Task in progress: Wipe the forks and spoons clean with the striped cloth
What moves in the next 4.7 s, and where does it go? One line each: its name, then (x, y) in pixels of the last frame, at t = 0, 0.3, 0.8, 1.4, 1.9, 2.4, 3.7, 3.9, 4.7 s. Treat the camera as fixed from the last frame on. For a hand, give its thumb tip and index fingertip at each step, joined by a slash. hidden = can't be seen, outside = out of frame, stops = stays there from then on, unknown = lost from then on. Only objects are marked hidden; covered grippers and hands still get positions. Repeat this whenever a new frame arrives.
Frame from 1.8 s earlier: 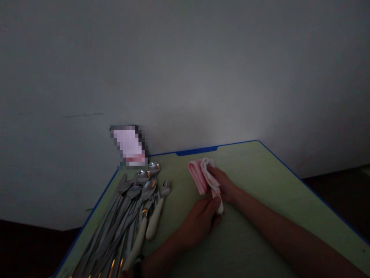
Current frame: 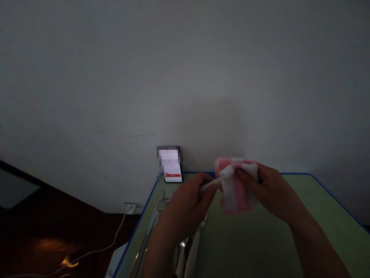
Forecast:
pink and white striped cloth: (234, 184) (241, 186) (248, 186) (250, 187) (243, 178) (253, 196) (250, 202) (250, 201) (250, 207)
white-handled fork: (215, 184) (216, 178) (224, 182) (223, 182) (225, 189) (224, 187) (225, 189) (224, 190) (224, 192)
left hand: (218, 186)/(216, 188) (214, 185)/(209, 183) (226, 188)/(223, 195) (226, 188)/(220, 191) (236, 194)/(228, 207) (230, 194)/(221, 209) (232, 194)/(231, 191) stops
right hand: (238, 173)/(232, 167) (243, 177)/(229, 168) (247, 174)/(239, 171) (252, 177)/(237, 168) (245, 168)/(241, 168) (250, 182)/(242, 178) (238, 186)/(239, 186) (240, 183)/(237, 185) (240, 190)/(236, 190)

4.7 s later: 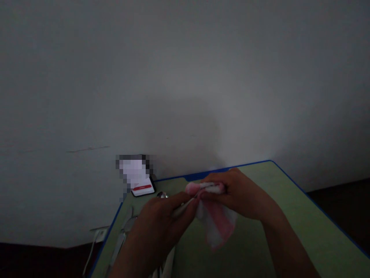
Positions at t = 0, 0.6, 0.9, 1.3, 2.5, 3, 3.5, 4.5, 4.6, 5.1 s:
pink and white striped cloth: (214, 212) (215, 207) (214, 198) (215, 197) (212, 194) (210, 207) (223, 212) (223, 228) (226, 231) (216, 213)
white-handled fork: (191, 200) (191, 198) (189, 197) (193, 195) (188, 196) (195, 184) (200, 187) hidden hidden (193, 198)
left hand: (196, 203)/(198, 198) (196, 204)/(198, 204) (193, 203)/(193, 210) (196, 202)/(191, 214) (186, 189)/(187, 188) (188, 185)/(189, 179) (192, 190)/(191, 189) (197, 199)/(189, 215) (199, 202)/(189, 219) (191, 192)/(191, 208)
right hand: (203, 195)/(202, 195) (210, 188)/(202, 180) (211, 184)/(206, 183) (214, 184)/(201, 182) (215, 180)/(204, 179) (208, 189)/(201, 197) (211, 192)/(212, 195) (204, 208)/(208, 207) (204, 212)/(207, 210) (211, 196)/(210, 198)

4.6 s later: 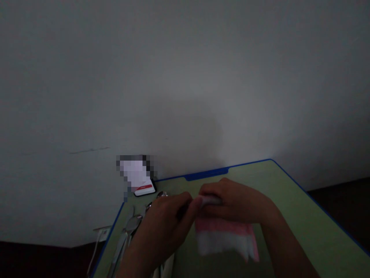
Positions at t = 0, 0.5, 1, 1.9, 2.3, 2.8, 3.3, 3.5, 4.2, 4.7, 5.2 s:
pink and white striped cloth: (224, 230) (215, 213) (218, 222) (219, 210) (223, 216) (222, 217) (228, 230) (231, 231) (226, 226) (231, 222) (242, 215)
white-handled fork: hidden (192, 198) (198, 203) (195, 194) (196, 198) (196, 200) hidden hidden hidden (204, 196) (213, 189)
left hand: (197, 202)/(188, 219) (190, 192)/(190, 207) (194, 193)/(193, 209) (186, 187)/(188, 204) (191, 188)/(188, 208) (195, 193)/(194, 211) (204, 199)/(202, 212) (205, 201)/(202, 216) (204, 195)/(200, 209) (196, 194)/(196, 209) (193, 196)/(192, 176)
right hand: (202, 212)/(206, 210) (209, 196)/(209, 198) (214, 223)/(211, 204) (212, 194)/(201, 187) (208, 216)/(212, 204) (205, 206)/(213, 207) (205, 206)/(208, 209) (209, 206)/(211, 210) (207, 206)/(210, 206) (214, 206)/(217, 205) (226, 200)/(227, 196)

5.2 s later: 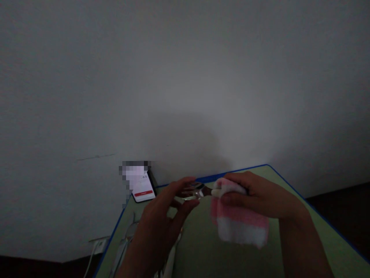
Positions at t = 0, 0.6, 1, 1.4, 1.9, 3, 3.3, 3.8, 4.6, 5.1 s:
pink and white striped cloth: (238, 215) (246, 270) (244, 277) (239, 260) (229, 234) (244, 269) outside (245, 264) (240, 251) (249, 277)
white-handled fork: (212, 192) (204, 225) (201, 230) (205, 226) (203, 203) (206, 233) (212, 235) (212, 229) (209, 221) (211, 230)
left hand: (193, 199)/(193, 180) (206, 244)/(204, 221) (202, 240)/(209, 240) (201, 230)/(204, 236) (197, 208)/(198, 199) (207, 254)/(202, 217) (207, 251)/(204, 218) (203, 243)/(197, 212) (202, 238)/(193, 207) (205, 241)/(197, 208)
right hand: (224, 202)/(225, 199) (217, 251)/(215, 237) (213, 261)/(219, 243) (216, 244)/(221, 232) (214, 229)/(221, 214) (225, 249)/(226, 239) (233, 272)/(221, 244) (225, 229)/(218, 220) (221, 239)/(219, 223) (231, 274)/(230, 251)

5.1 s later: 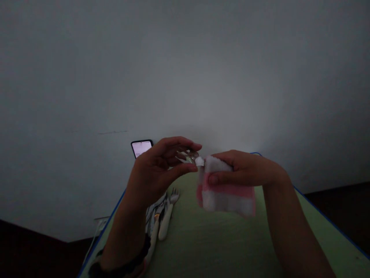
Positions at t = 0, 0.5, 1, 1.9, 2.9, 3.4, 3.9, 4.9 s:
pink and white striped cloth: (223, 188) (225, 187) (224, 192) (216, 177) (210, 138) (205, 144) (207, 143) (212, 142)
white-handled fork: (201, 161) (199, 162) (199, 165) (179, 144) (209, 152) (209, 152) (208, 152) hidden
left hand: (196, 167)/(191, 146) (193, 163)/(196, 160) (202, 170)/(199, 181) (196, 153)/(197, 146) (208, 157)/(208, 172) (211, 169)/(209, 178) (211, 164)/(211, 170) (219, 162)/(213, 172)
right hand: (211, 182)/(213, 181) (206, 176)/(212, 177) (205, 177)/(209, 182) (208, 163)/(207, 165) (226, 139)/(219, 136) (216, 137)/(207, 143) unknown

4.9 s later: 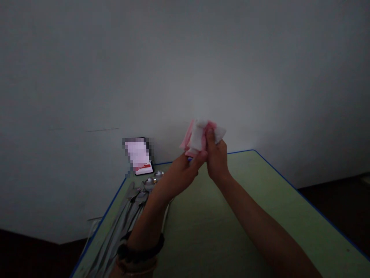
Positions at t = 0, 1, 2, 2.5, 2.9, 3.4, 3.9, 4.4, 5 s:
pink and white striped cloth: (201, 137) (202, 136) (201, 142) (203, 156) (203, 146) (207, 130) (203, 137) (208, 136) (195, 141)
white-handled fork: hidden (186, 156) (183, 157) (182, 156) (184, 149) (191, 147) (192, 151) (189, 140) (193, 157)
left hand: (206, 157)/(202, 167) (193, 158)/(191, 170) (189, 161)/(187, 164) (187, 158)/(186, 153) (186, 153)/(183, 149) (188, 165)/(185, 178) (190, 170)/(187, 183) (185, 157)/(181, 173) (203, 167)/(197, 183)
right hand: (211, 131)/(203, 141) (205, 131)/(209, 146) (202, 140)/(201, 146) (201, 160)/(198, 150) (204, 145)/(201, 142) (206, 131)/(204, 130) (211, 126)/(201, 130) (211, 128)/(205, 127) (201, 130)/(196, 133)

